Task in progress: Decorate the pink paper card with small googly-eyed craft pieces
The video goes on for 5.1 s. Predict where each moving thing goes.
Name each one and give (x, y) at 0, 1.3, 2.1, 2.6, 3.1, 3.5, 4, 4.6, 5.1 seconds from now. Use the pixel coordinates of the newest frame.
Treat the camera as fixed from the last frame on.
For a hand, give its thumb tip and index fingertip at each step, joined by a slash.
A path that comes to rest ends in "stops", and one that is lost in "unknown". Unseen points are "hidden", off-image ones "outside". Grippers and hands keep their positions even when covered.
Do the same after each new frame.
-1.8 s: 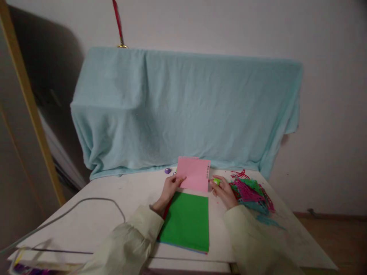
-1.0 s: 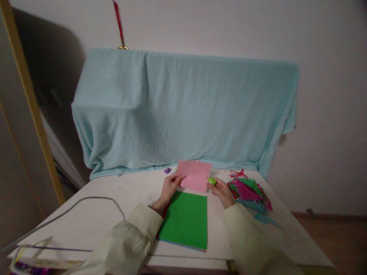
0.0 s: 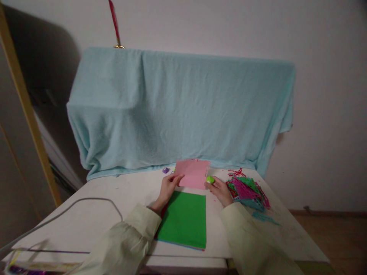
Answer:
left hand: (183, 176)/(182, 182) (183, 178)/(181, 183) (186, 180)/(183, 185) (187, 182)/(186, 186) (188, 183)/(188, 186) (187, 181)/(187, 185) (184, 178)/(184, 185) stops
right hand: (207, 184)/(207, 180) (206, 185)/(206, 185) (206, 184)/(209, 187) (208, 184)/(211, 188) unknown

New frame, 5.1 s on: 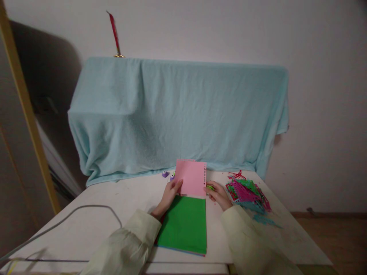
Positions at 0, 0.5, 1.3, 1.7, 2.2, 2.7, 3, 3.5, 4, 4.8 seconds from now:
green googly-eyed craft punch: (211, 188) (212, 198) (212, 199) (213, 200) (215, 205) stops
left hand: (182, 181)/(183, 188) (182, 181)/(183, 187) (182, 182)/(183, 187) (183, 181)/(184, 187) (183, 182)/(184, 188) (185, 184)/(186, 189) (184, 182)/(188, 187) (188, 186)/(189, 197) (186, 184)/(188, 189) (192, 191)/(189, 199)
right hand: (206, 189)/(206, 186) (205, 190)/(206, 190) (210, 193)/(205, 191) (212, 195)/(205, 192) (212, 185)/(207, 189) (206, 188)/(204, 190) (210, 184)/(206, 186) (207, 188)/(204, 183) (208, 188)/(205, 184) (204, 191)/(200, 187)

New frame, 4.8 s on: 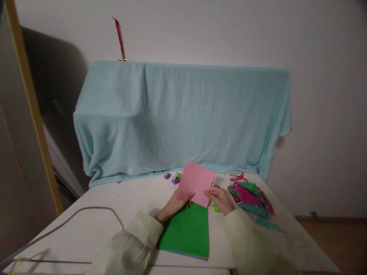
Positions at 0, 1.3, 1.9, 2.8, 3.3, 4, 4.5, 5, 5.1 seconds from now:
right hand: (207, 193)/(203, 189) (215, 185)/(212, 186) (212, 186)/(209, 190) (211, 188)/(209, 193) stops

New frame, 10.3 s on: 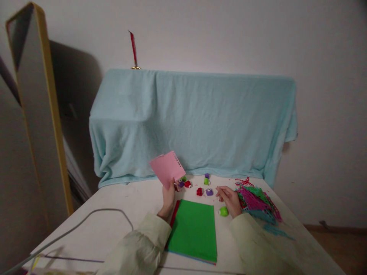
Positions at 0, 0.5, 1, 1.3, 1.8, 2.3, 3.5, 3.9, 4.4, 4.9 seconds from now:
pink paper card: (167, 169) (162, 169) (165, 168) (173, 171) (185, 173) (186, 174) hidden (187, 176) stops
purple googly-eyed craft punch: (181, 183) (181, 183) (186, 173) (202, 174) (206, 179) (205, 181) (202, 184) stops
left hand: (174, 178)/(178, 185) (169, 178)/(173, 185) (171, 178)/(173, 187) (180, 179)/(182, 189) (189, 184)/(189, 193) (189, 185)/(188, 194) unknown
right hand: (220, 189)/(218, 190) (187, 182)/(187, 178) (184, 175)/(187, 173) (197, 176)/(200, 170) (206, 182)/(206, 176) (205, 184)/(206, 178) (201, 189)/(201, 180) (201, 188)/(203, 180) (202, 188)/(204, 179) (200, 190)/(201, 182)

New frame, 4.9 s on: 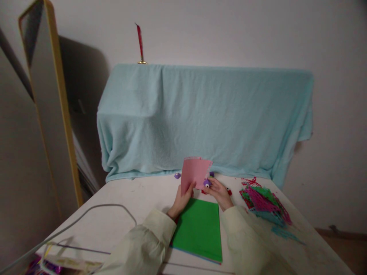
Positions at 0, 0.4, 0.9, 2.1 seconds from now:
right hand: (205, 188)/(207, 180) (204, 189)/(206, 185) (205, 188)/(206, 186) (203, 190)/(205, 188)

